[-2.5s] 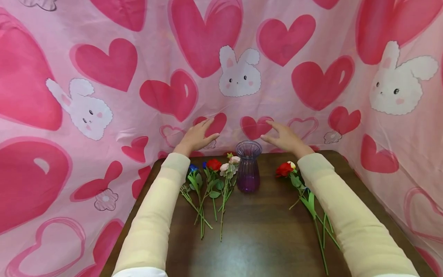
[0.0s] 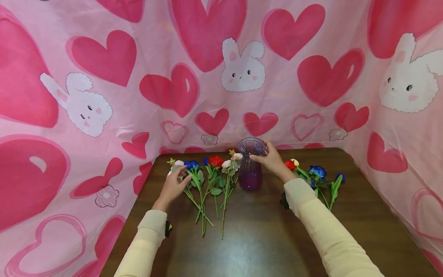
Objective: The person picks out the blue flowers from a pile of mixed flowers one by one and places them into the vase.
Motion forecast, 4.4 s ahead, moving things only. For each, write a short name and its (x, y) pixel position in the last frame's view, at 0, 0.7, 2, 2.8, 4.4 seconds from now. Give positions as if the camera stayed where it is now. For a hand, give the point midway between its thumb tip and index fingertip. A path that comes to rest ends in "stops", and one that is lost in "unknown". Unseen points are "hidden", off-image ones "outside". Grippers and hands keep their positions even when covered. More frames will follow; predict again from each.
red rose: (211, 179) (211, 179) (211, 180) (210, 179) (196, 167)
left hand: (188, 172) (201, 190) (204, 201) (202, 201) (188, 189)

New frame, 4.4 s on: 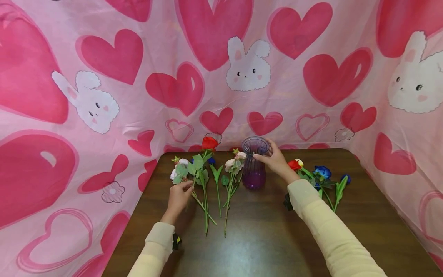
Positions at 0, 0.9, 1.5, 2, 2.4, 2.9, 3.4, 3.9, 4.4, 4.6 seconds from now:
red rose: (200, 165) (166, 174) (168, 185) stops
left hand: (192, 186) (164, 193) (165, 203) (168, 207) (168, 207) (171, 200) (193, 199) (204, 214) (207, 218) (207, 219)

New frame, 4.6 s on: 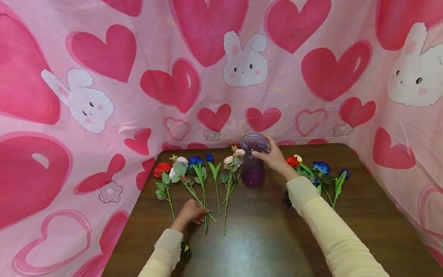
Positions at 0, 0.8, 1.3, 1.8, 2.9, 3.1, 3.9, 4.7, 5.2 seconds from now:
blue tulip: (202, 184) (198, 182) (197, 181) (195, 174) (209, 149) (213, 144) (228, 127) (245, 123) (248, 125)
left hand: (206, 217) (204, 214) (203, 210) (202, 203) (217, 179) (221, 173) (234, 161) (248, 156) (249, 159)

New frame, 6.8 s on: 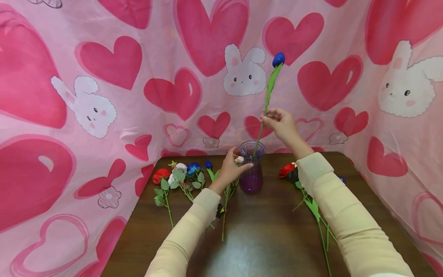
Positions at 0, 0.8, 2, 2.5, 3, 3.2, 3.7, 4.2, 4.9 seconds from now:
blue tulip: (267, 107) (269, 115) (265, 130) (264, 135) (261, 138) (259, 138) (257, 139) (255, 142) (253, 151)
right hand: (264, 115) (266, 120) (264, 135) (263, 140) (260, 143) stops

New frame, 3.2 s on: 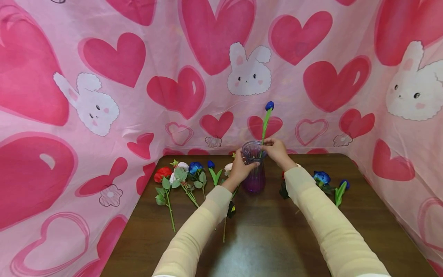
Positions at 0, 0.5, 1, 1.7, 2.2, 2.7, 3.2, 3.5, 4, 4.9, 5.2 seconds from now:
blue tulip: (263, 138) (260, 139) (258, 142) (256, 152) stops
left hand: (253, 155) (253, 156) (253, 155) (253, 156) (252, 156) (252, 156) (247, 158) (238, 159) (220, 168) (219, 204) (221, 209)

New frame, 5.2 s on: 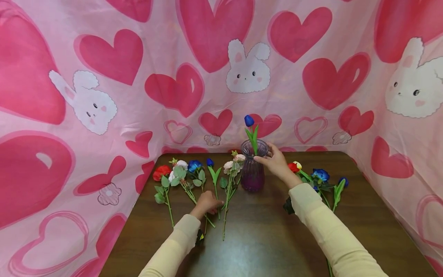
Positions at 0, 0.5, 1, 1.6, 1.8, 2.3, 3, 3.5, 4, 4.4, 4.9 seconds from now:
blue tulip: (215, 185) (216, 185) (215, 185) (215, 184) (215, 180) (212, 165) (214, 151) (221, 142) (237, 136) (252, 134) (259, 135)
left hand: (220, 207) (220, 207) (219, 209) (217, 207) (217, 204) (217, 190) (219, 177) (225, 169) (238, 163) (249, 162) (254, 164)
right hand: (262, 149) (262, 149) (262, 149) (262, 150) (262, 149) (262, 149) (263, 149) (265, 145) (264, 136) (254, 140) (254, 143)

